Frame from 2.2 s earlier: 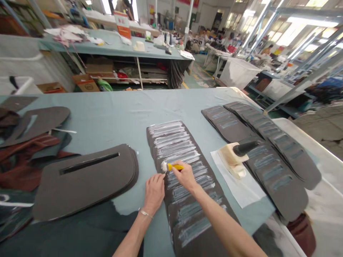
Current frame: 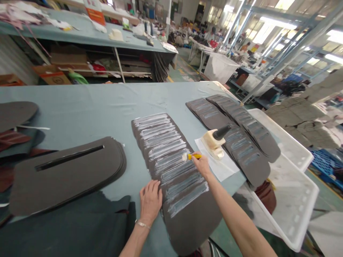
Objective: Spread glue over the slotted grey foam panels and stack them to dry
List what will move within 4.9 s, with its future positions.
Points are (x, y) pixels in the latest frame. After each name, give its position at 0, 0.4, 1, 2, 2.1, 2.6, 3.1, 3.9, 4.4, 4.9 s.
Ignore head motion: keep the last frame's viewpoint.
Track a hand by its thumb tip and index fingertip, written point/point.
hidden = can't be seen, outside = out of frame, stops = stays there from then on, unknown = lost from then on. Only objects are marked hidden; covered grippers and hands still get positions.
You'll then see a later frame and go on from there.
yellow-handled glue brush: (192, 156) (199, 157) (205, 162) (180, 188) (195, 178) (197, 193) (186, 196) (209, 178) (210, 167) (206, 152)
left hand: (160, 190)/(161, 183) (159, 190)/(161, 183) (163, 199)/(165, 191) (160, 201)/(165, 193) (160, 200)/(164, 192) (168, 222)/(170, 212) (168, 221)/(170, 211) (169, 218)/(171, 210) (164, 207)/(162, 202) (161, 183)/(151, 179)
right hand: (192, 156)/(190, 157) (198, 158)/(197, 157) (205, 163)/(203, 163) (187, 184)/(184, 183) (195, 180)/(193, 179) (199, 195)/(196, 194) (187, 197)/(184, 197) (210, 178)/(207, 178) (211, 169)/(208, 167) (199, 166)/(199, 160)

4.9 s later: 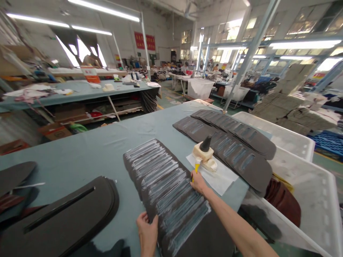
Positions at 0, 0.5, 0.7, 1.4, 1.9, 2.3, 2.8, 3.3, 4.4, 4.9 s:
yellow-handled glue brush: (197, 167) (198, 167) (199, 169) (264, 163) (241, 119) (225, 117) (233, 112) (173, 138) (169, 142) (169, 129)
long bunch of glued grey foam panels: (180, 213) (182, 212) (182, 214) (251, 207) (240, 145) (223, 140) (218, 142) stops
short bunch of glued grey foam panels: (149, 161) (149, 161) (149, 161) (149, 161) (149, 161) (149, 161) (149, 161) (158, 170) (157, 172) (148, 150)
right hand: (193, 183)/(191, 177) (193, 184)/(193, 178) (193, 184)/(194, 180) (257, 176)/(256, 175) (239, 129)/(239, 128) (223, 126)/(224, 123) (228, 118)/(227, 117) (169, 146)/(170, 147) (166, 150)/(165, 147) (170, 142)/(167, 138)

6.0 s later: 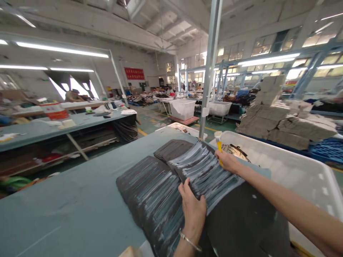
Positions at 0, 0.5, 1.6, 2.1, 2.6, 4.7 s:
yellow-handled glue brush: (219, 146) (191, 119) hidden hidden hidden hidden
short bunch of glued grey foam panels: (220, 186) (183, 147) (172, 152) stops
left hand: (199, 195)/(190, 179) (176, 151)/(168, 147) unknown
right hand: (221, 159)/(218, 158) (188, 130)/(188, 126) unknown

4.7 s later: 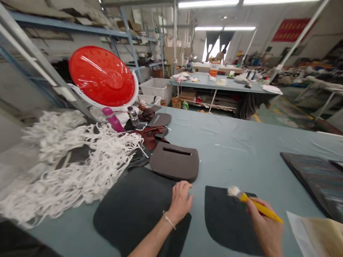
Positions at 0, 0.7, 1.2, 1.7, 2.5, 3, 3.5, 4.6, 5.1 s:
yellow-handled glue brush: hidden (159, 140) (202, 161) (158, 168) (186, 151) (192, 150) (206, 156) hidden (201, 168)
slotted grey foam panel: (175, 161) (175, 161) (175, 161) (175, 161) (175, 161) (175, 161) (172, 161) hidden (189, 156)
left hand: (192, 197)/(194, 188) (168, 173)/(172, 167) (172, 173)/(174, 168) (154, 156)/(158, 155) (165, 166)/(168, 160) (166, 165)/(169, 160) (174, 160)/(176, 160) unknown

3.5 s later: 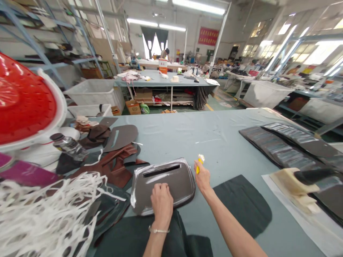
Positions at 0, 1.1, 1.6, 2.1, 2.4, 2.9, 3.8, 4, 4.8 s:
yellow-handled glue brush: (199, 164) hidden (203, 183) (290, 214) (293, 197) (262, 176) stops
dark green fabric piece: (242, 207) (242, 207) (242, 207) (242, 207) (242, 207) (242, 207) (242, 207) (242, 207) (243, 190)
slotted grey foam panel: (162, 186) hidden (184, 172) (217, 228) (249, 224) (240, 209) (237, 206) (237, 207) (240, 205)

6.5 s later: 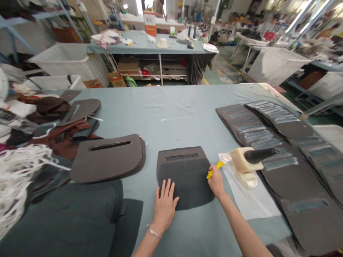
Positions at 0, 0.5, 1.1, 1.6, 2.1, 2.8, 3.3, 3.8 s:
yellow-handled glue brush: (217, 167) (206, 158) (49, 166) (114, 136) (114, 171) (63, 158) (66, 149) (93, 139)
dark green fabric piece: (186, 183) (181, 185) (97, 184) stops
slotted grey foam panel: (182, 155) (180, 155) (163, 155) stops
left hand: (175, 197)/(175, 183) (160, 188)/(158, 176) (93, 176)/(96, 168) (89, 175)/(92, 166) (83, 173)/(91, 167) (76, 173)/(80, 164) stops
right hand: (210, 174)/(209, 170) (199, 164)/(201, 158) (50, 163)/(50, 164) (108, 132)/(115, 135) (109, 169)/(113, 174) (65, 158)/(68, 157) (74, 146)/(76, 146) (94, 137)/(95, 139)

